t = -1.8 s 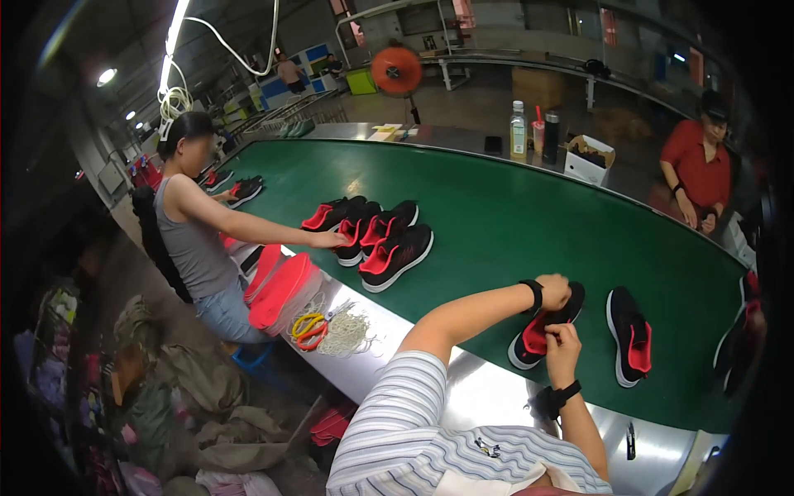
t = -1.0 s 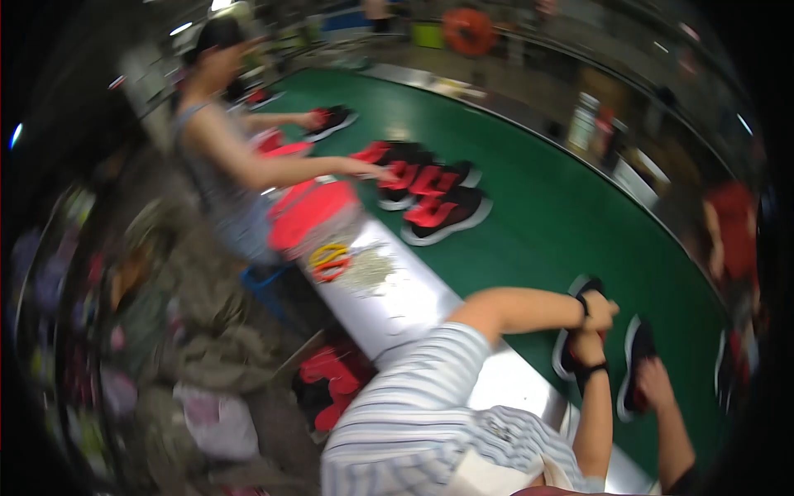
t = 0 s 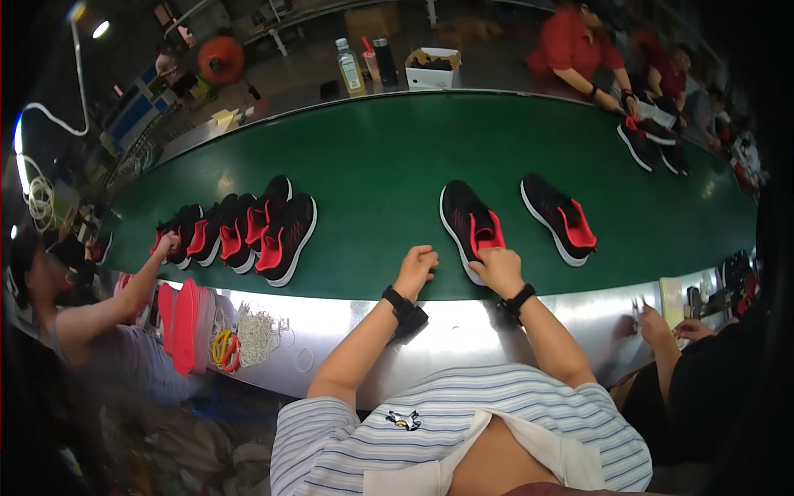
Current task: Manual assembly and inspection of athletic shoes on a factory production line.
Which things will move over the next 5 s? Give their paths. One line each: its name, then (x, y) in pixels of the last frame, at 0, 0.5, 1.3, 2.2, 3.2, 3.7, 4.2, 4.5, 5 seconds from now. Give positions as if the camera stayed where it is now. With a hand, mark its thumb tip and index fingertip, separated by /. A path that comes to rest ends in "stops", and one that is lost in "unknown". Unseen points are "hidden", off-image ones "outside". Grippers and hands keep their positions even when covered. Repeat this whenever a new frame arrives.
black and red sneaker: (473, 229) (457, 275) (422, 290) (408, 306) (376, 301) (365, 299) (400, 284) (387, 296) (381, 309)
left hand: (434, 252)/(429, 249) (446, 287)/(450, 269) (376, 289)/(426, 263) (375, 275)/(360, 253) (377, 301)/(353, 257) (365, 298)/(347, 258) (384, 335)/(388, 286) (365, 309)/(381, 290) (348, 295)/(382, 304)
right hand: (472, 269)/(485, 268) (475, 358)/(492, 345) (467, 352)/(460, 302) (452, 361)/(456, 305) (407, 353)/(428, 303) (393, 353)/(414, 304) (438, 313)/(418, 299) (424, 307)/(404, 299) (408, 306)/(403, 339)

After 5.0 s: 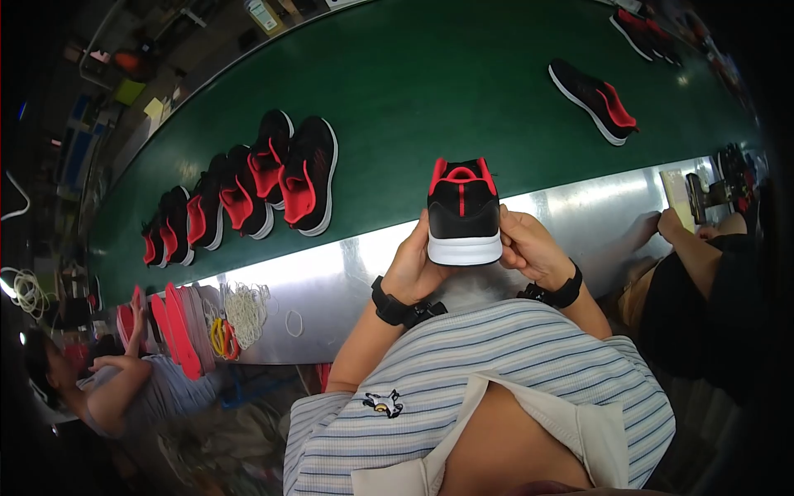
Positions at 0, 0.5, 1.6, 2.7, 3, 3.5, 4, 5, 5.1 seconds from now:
black and red sneaker: (464, 213) (450, 211) (597, 203) (597, 203) (597, 203) hidden hidden hidden hidden
black and red sneaker: (309, 175) (309, 175) (351, 168) (366, 175) (347, 168) (409, 127) stops
black and red sneaker: (270, 154) (270, 154) (270, 154) (270, 154) (270, 154) (314, 165) (339, 173) (364, 116) (365, 129)
black and red sneaker: (247, 192) (247, 192) (247, 192) (247, 192) (247, 192) (247, 192) (247, 192) (293, 186) (301, 185)
left hand: (424, 208)/(464, 207) (418, 211)/(451, 207) (404, 213)/(396, 195) (358, 143)/(360, 135) (362, 171)/(370, 149) (358, 206)/(350, 198) (353, 174)/(341, 155) (324, 216)/(314, 214) (334, 220)/(324, 216)
right hand: (502, 201)/(504, 239) (494, 254)/(480, 197) (350, 156)/(340, 131) (384, 181)/(389, 180) (372, 198)/(375, 194) (348, 179)/(336, 152) (364, 187)/(361, 183) (377, 158)/(368, 142) (363, 158)/(351, 140)

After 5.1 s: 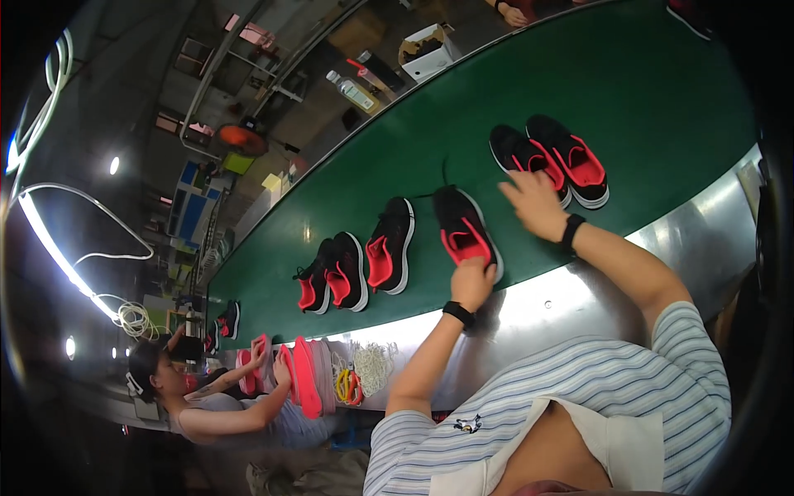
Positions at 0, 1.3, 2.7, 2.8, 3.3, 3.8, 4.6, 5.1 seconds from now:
black and red sneaker: (466, 232) (447, 266) (457, 255) (453, 258) (429, 264) (422, 272) (399, 308) (399, 308)
black and red sneaker: (391, 244) (391, 244) (391, 244) (391, 244) (391, 243) (426, 246) (458, 244) (443, 257)
left hand: (493, 267)/(482, 264) (488, 241)/(489, 247) (491, 201)/(498, 195) (491, 199)/(496, 192) (432, 258)/(426, 241) (467, 269)/(459, 263) (433, 196)/(436, 187) (407, 206)/(409, 199)
right hand: (518, 203)/(506, 186) (489, 217)/(490, 240) (493, 236)/(496, 236) (501, 238)/(505, 238) (491, 252)/(509, 223) (524, 246)/(524, 237) (493, 302)/(499, 292) (511, 301)/(507, 289)

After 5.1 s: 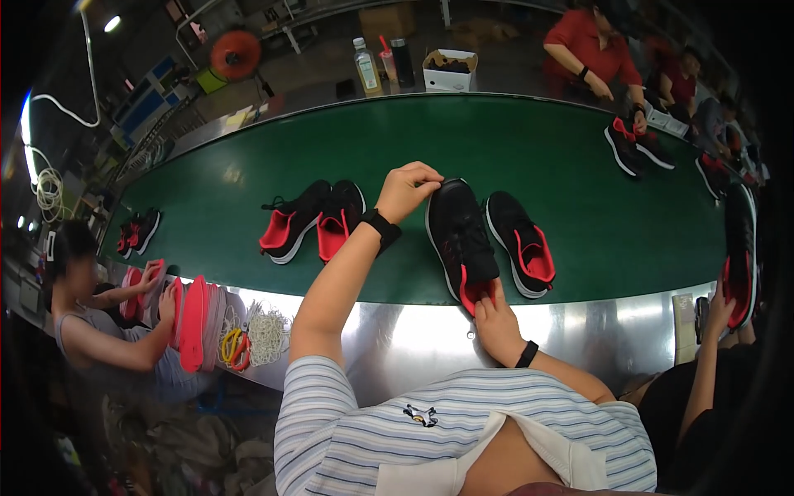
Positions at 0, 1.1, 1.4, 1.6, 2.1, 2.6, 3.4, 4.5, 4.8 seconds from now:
black and red sneaker: (462, 244) (469, 251) (479, 252) (481, 250) (487, 254) (485, 253) (519, 228) (534, 255) (534, 255)
black and red sneaker: (340, 219) (340, 219) (340, 219) (340, 219) (340, 219) (340, 219) (386, 235) (461, 255) (453, 259)
left hand: (435, 184)/(440, 178) (408, 186)/(405, 191) (426, 215)/(422, 218) (422, 221)/(418, 224) (493, 257)/(485, 236) (498, 246)/(502, 241) (383, 272)/(387, 255) (412, 272)/(414, 272) (463, 247)/(455, 228)
right hand: (483, 314)/(483, 303) (486, 290)/(493, 285) (463, 225)/(462, 212) (477, 214)/(481, 209) (504, 271)/(500, 267) (487, 269)/(481, 263) (550, 246)/(545, 246) (454, 221)/(453, 214) (484, 260)/(484, 254)

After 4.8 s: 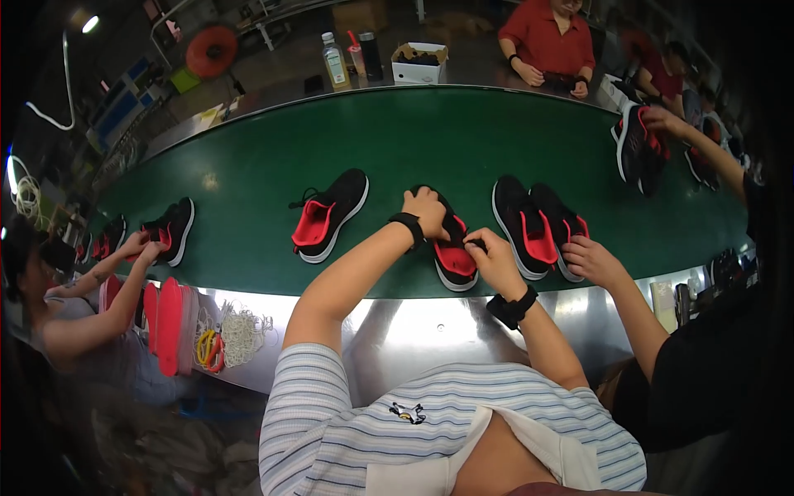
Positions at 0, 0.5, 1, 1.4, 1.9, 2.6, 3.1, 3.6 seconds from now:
black and red sneaker: (445, 241) (441, 239) (451, 232) (467, 227) stops
black and red sneaker: (329, 216) (329, 216) (342, 213) (395, 239) (413, 243) (426, 242) (431, 241) (463, 226)
left hand: (446, 235)/(437, 216) (458, 215)/(463, 212) (338, 249)/(333, 235) (440, 293)/(434, 262) (401, 221)/(398, 222) (413, 205)/(416, 200) (453, 232)/(454, 226) (457, 312)/(462, 310)
right hand: (470, 247)/(469, 241) (454, 243)/(457, 243) (479, 268)/(478, 254) (401, 243)/(380, 218) (444, 209)/(441, 200) (452, 260)/(452, 261) (460, 260)/(456, 253) (477, 263)/(477, 239)

